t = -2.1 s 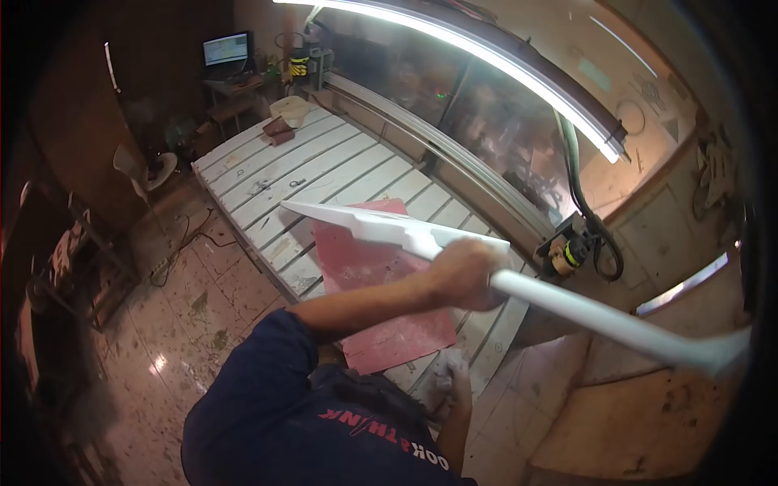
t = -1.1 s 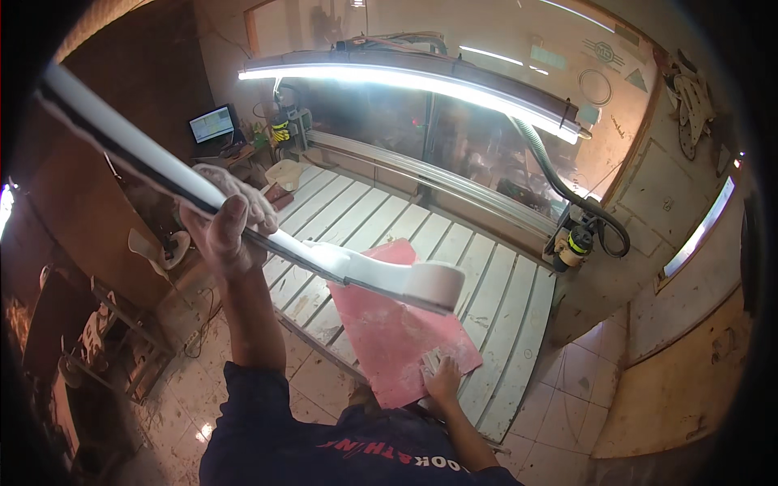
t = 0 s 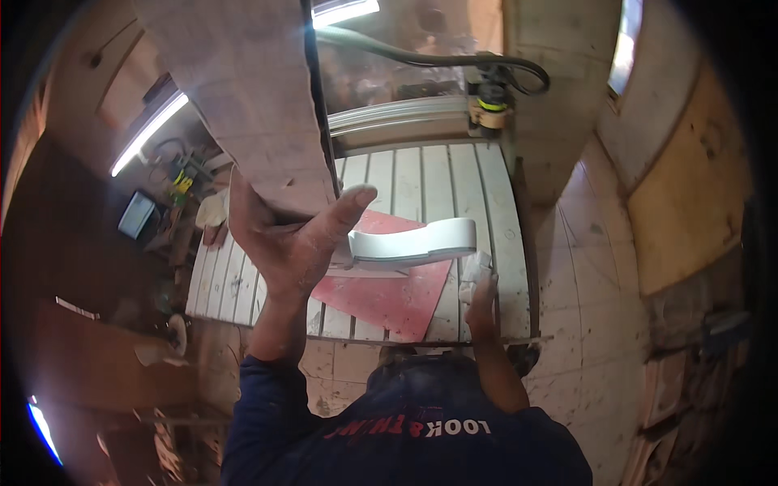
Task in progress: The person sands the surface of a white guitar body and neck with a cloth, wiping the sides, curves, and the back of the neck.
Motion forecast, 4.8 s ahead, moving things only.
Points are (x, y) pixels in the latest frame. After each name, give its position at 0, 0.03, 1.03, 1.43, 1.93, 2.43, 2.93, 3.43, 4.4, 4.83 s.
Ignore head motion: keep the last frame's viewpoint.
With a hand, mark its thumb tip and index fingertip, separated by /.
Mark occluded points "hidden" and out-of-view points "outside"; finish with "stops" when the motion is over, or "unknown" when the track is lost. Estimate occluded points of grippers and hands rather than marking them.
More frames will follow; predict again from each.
white guitar body and neck: (343, 243) (360, 239) (262, 247) (184, 270) (198, 258) (172, 308) (170, 324) (171, 357) (170, 331) (177, 358)
white sanding cloth: (477, 267) (479, 270) (401, 193) (365, 183) (394, 297) (332, 291) (250, 289) (217, 358) (194, 340) (199, 342)
small rectangular sanding block: hidden hidden hidden hidden hidden (337, 295) (253, 293) (222, 362) (197, 345) (204, 348)
pink mat: (389, 275) (389, 275) (389, 275) (389, 275) (362, 265) (333, 269) stops
left hand: (360, 188)/(294, 153) (376, 188)/(309, 149) (106, 283)/(116, 252) (88, 322)/(94, 301) (78, 327)/(86, 306) (104, 371)/(101, 343) (134, 396)/(147, 367) (166, 436)/(177, 408) (174, 430)/(187, 414) (174, 434)/(185, 415)
right hand: (476, 268)/(481, 268) (481, 271)/(483, 269) (401, 207)/(410, 185) (361, 200)/(375, 179) (384, 298)/(394, 284) (326, 302)/(344, 259) (257, 311)/(254, 267) (213, 367)/(211, 333) (205, 354)/(194, 328) (208, 361)/(196, 332)

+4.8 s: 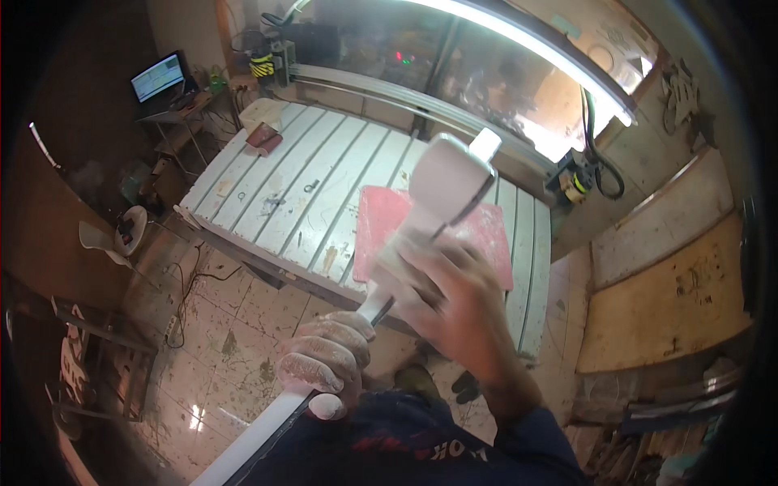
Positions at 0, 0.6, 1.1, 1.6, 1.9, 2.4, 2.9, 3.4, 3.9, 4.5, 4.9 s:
white guitar body and neck: (387, 277) (411, 208) (399, 220) (368, 277) (376, 280) (388, 281) (389, 280) (398, 275) (399, 276) (400, 302) (408, 277)
white sanding cloth: (399, 262) (369, 238) (380, 247) (456, 286) (449, 290) (381, 324) (370, 332) (373, 325) (382, 317) (419, 275) (413, 301)
small rectangular sanding block: (410, 273) (370, 254) (390, 259) (471, 292) (466, 299) (382, 342) (372, 351) hidden hidden hidden hidden
left hand: (323, 424)/(333, 383) (313, 406)/(320, 367) (318, 392)/(319, 371) (296, 392)/(310, 367) (304, 404)/(314, 373) (328, 408)/(336, 378) (318, 410)/(327, 387) (338, 412)/(346, 387) (348, 412)/(355, 388) (366, 414)/(373, 388) (359, 407)/(362, 383)
right hand: (400, 294)/(405, 247) (386, 275)/(389, 233) (381, 275)/(387, 234) (452, 293)/(456, 258) (460, 313)/(466, 270) (403, 339)/(405, 294) (395, 345)/(395, 302) (400, 329)/(401, 284) (398, 339)/(398, 293) (419, 328)/(419, 289) (421, 320)/(424, 275)

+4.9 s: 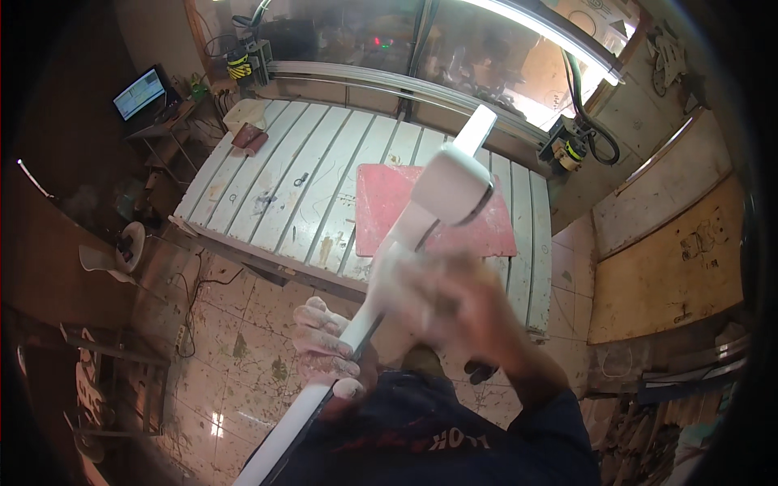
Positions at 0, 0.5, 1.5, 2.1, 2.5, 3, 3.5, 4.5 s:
white guitar body and neck: (389, 258) (392, 254) (388, 263) (386, 273) (393, 271) (404, 267) (428, 266) (527, 180)
white sanding cloth: (399, 282) (397, 263) (445, 293) (415, 287) (411, 303) (433, 299) (513, 303) (469, 253)
small rectangular sanding block: hidden hidden (451, 301) (416, 295) (416, 307) (439, 303) (515, 308) (479, 258)
left hand: (353, 395)/(354, 371) (346, 394)/(350, 371) (337, 392)/(345, 368) (337, 393)/(341, 367) (342, 393)/(344, 366) (334, 392)/(333, 360) (322, 343)/(309, 303) (537, 232)/(502, 194)
right hand: (409, 301)/(407, 255) (401, 310)/(391, 264) (455, 317)/(440, 249) (414, 322)/(391, 258) (429, 322)/(401, 255) (446, 319)/(435, 250) (528, 306)/(504, 289) (474, 240)/(456, 240)

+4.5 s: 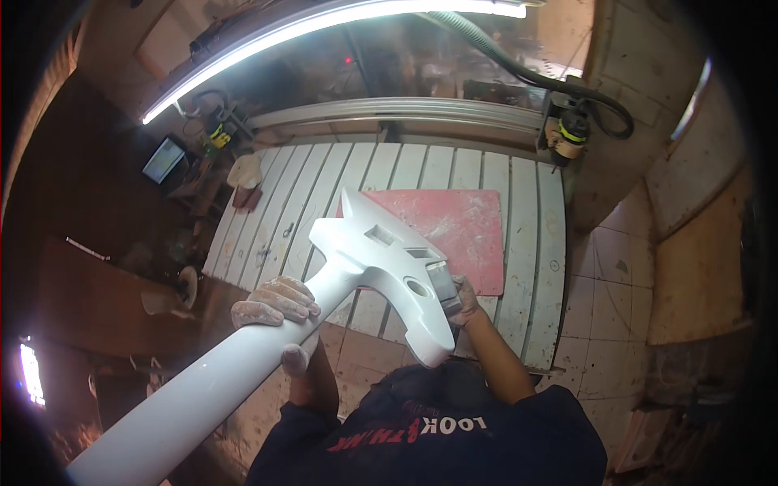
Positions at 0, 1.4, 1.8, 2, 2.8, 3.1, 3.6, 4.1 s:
white guitar body and neck: (339, 277) (356, 241) (331, 248) (311, 247) (228, 267) (251, 268) (268, 259) (266, 279)
white sanding cloth: (445, 289) (456, 278) (476, 268) (481, 256) (306, 281) (319, 280) (324, 263) (311, 299)
small rectangular sanding block: (447, 299) (457, 290) (474, 288) (476, 282) stops
left hand: (293, 364)/(270, 318) (249, 281)/(225, 254) (194, 333)/(180, 323) (201, 343)/(179, 332) (201, 362)/(172, 344) (212, 371)/(180, 360) (175, 384)/(157, 368) (207, 385)/(182, 375)
right hand: (450, 274)/(430, 276) (457, 280)/(467, 278) (479, 269)/(472, 264) (485, 255)/(476, 247) (326, 313)/(295, 279) (342, 299)/(312, 273) (346, 296)/(316, 276) (335, 305)/(306, 292)

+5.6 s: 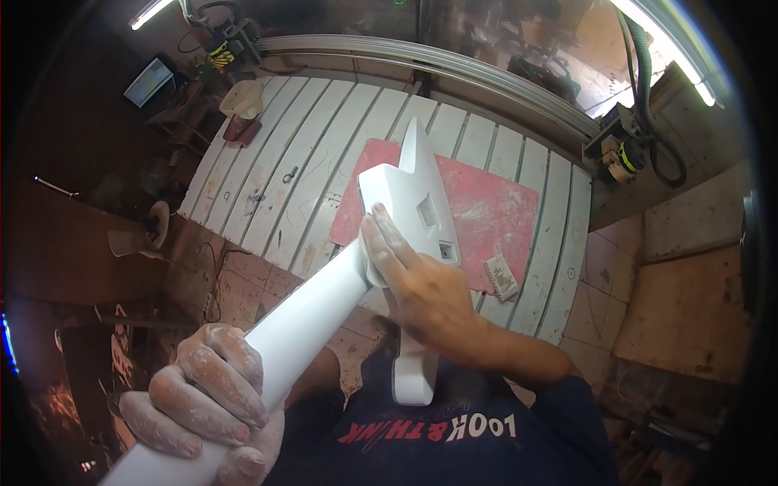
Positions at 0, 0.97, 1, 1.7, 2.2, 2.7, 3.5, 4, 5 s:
white guitar body and neck: (353, 270) (440, 255) (443, 254) (436, 250) (439, 248) (454, 247) (426, 233) (417, 231) (412, 221)
white sanding cloth: (374, 261) (463, 248) (462, 247) (407, 261) (412, 274) (419, 277) (429, 281) (413, 324) (421, 372)
left hand: (257, 459)/(194, 438) (312, 478)/(230, 457) (317, 481)/(236, 459) (312, 484)/(242, 462) (309, 485)/(242, 460) (295, 470)/(211, 426) (173, 413)/(187, 299) (166, 404)/(182, 294) (144, 380)/(174, 281)
right hand: (397, 329)/(374, 277) (470, 307)/(453, 259) (470, 304)/(455, 256) (419, 289)/(409, 241) (427, 290)/(410, 244) (449, 291)/(423, 258) (451, 329)/(421, 308) (439, 361)/(410, 360) (440, 359)/(417, 358)

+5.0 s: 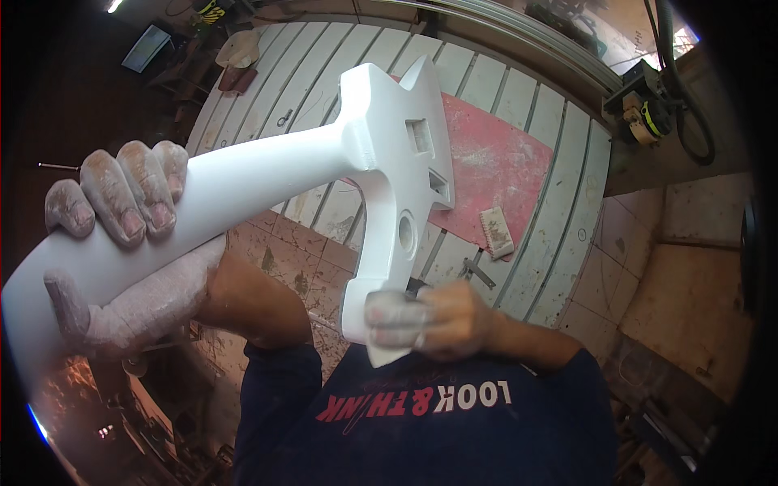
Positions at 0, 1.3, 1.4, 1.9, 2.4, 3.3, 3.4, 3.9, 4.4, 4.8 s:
white guitar body and neck: (338, 148) (239, 179) (253, 172) (220, 172) (176, 185) (192, 168) (196, 160) (162, 194) (133, 201) (112, 159)
white sanding cloth: (389, 328) (467, 297) (411, 337) (394, 169) (390, 186) (401, 168) (389, 180) (392, 237) (404, 235) (398, 237)
left hand: (63, 324)/(82, 236) (56, 177)/(93, 104) (57, 170)/(95, 99) (72, 130)/(117, 62) (71, 160)/(108, 99) (121, 77)/(177, 80) (129, 71)/(167, 82) (116, 114)/(128, 116) (62, 199)/(124, 78) (43, 223)/(105, 98)
right hand: (413, 315)/(383, 312) (490, 330)/(437, 317) (467, 343)/(404, 343) (433, 191)/(394, 186) (440, 196)/(395, 187) (434, 178)/(400, 176) (435, 182)/(398, 180) (442, 235)/(389, 232) (455, 221)/(392, 203) (446, 246)/(388, 234)

